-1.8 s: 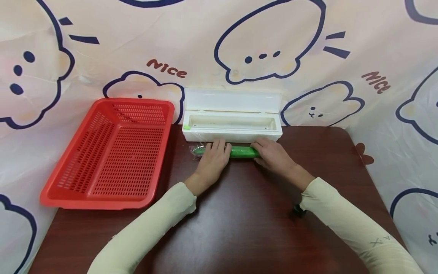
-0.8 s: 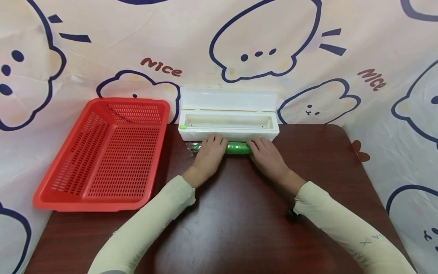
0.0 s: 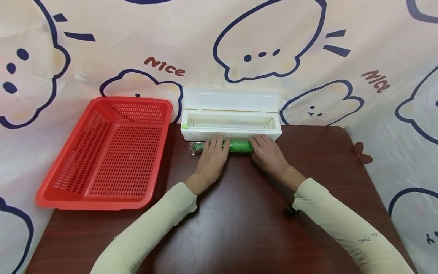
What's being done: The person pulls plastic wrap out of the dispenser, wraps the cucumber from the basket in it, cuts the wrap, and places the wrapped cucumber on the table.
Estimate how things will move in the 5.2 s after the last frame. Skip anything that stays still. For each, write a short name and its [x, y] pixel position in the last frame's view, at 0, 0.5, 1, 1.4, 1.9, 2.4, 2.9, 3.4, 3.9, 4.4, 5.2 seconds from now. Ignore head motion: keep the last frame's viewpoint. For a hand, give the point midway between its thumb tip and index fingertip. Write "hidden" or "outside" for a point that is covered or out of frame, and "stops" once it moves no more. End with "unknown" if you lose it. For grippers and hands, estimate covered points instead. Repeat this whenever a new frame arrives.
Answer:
left hand: [219, 145] [219, 145] [219, 145] [201, 129] [182, 123] [186, 125] [183, 126] [182, 126] [182, 126] [184, 126] [195, 125]

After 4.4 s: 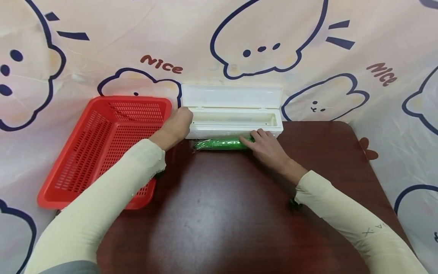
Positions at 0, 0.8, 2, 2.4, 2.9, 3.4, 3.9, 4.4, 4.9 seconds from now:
green cucumber in plastic wrap: [231, 143] [231, 143] [233, 142] [229, 142] [228, 144] [234, 149] stops
left hand: [182, 125] [195, 123] [259, 125] [273, 124] [280, 126] [248, 121] [209, 142] [214, 145] [220, 148]
right hand: [242, 142] [241, 142] [244, 142] [247, 145] [247, 151] [243, 146] [247, 149] stops

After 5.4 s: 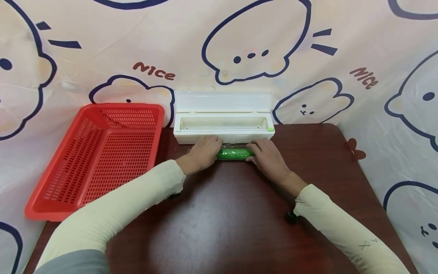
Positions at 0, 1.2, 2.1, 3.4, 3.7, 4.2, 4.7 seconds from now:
left hand: [213, 150] [211, 151] [200, 159] [210, 159] [208, 160] [205, 156] [211, 156]
right hand: [242, 151] [245, 156] [249, 153] [240, 156] [235, 156] [236, 157] [236, 159]

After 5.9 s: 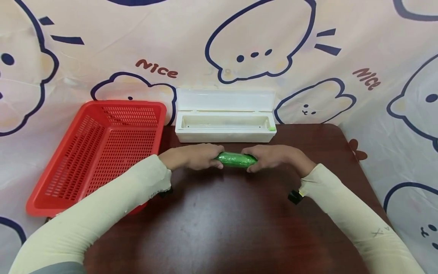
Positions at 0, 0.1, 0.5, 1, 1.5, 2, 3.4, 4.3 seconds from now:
green cucumber in plastic wrap: [233, 159] [234, 159] [232, 156] [227, 149] [225, 150] [225, 152] [227, 147] [233, 144]
left hand: [219, 163] [219, 162] [215, 159] [212, 155] [210, 156] [212, 156] [218, 152] [194, 139]
right hand: [240, 167] [241, 167] [244, 165] [246, 144] [255, 147] [253, 151] [245, 147] [248, 154]

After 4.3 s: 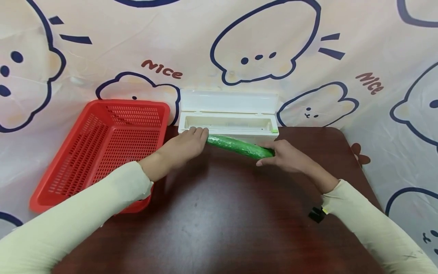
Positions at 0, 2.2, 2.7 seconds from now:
green cucumber in plastic wrap: [236, 145] [233, 154] [234, 154]

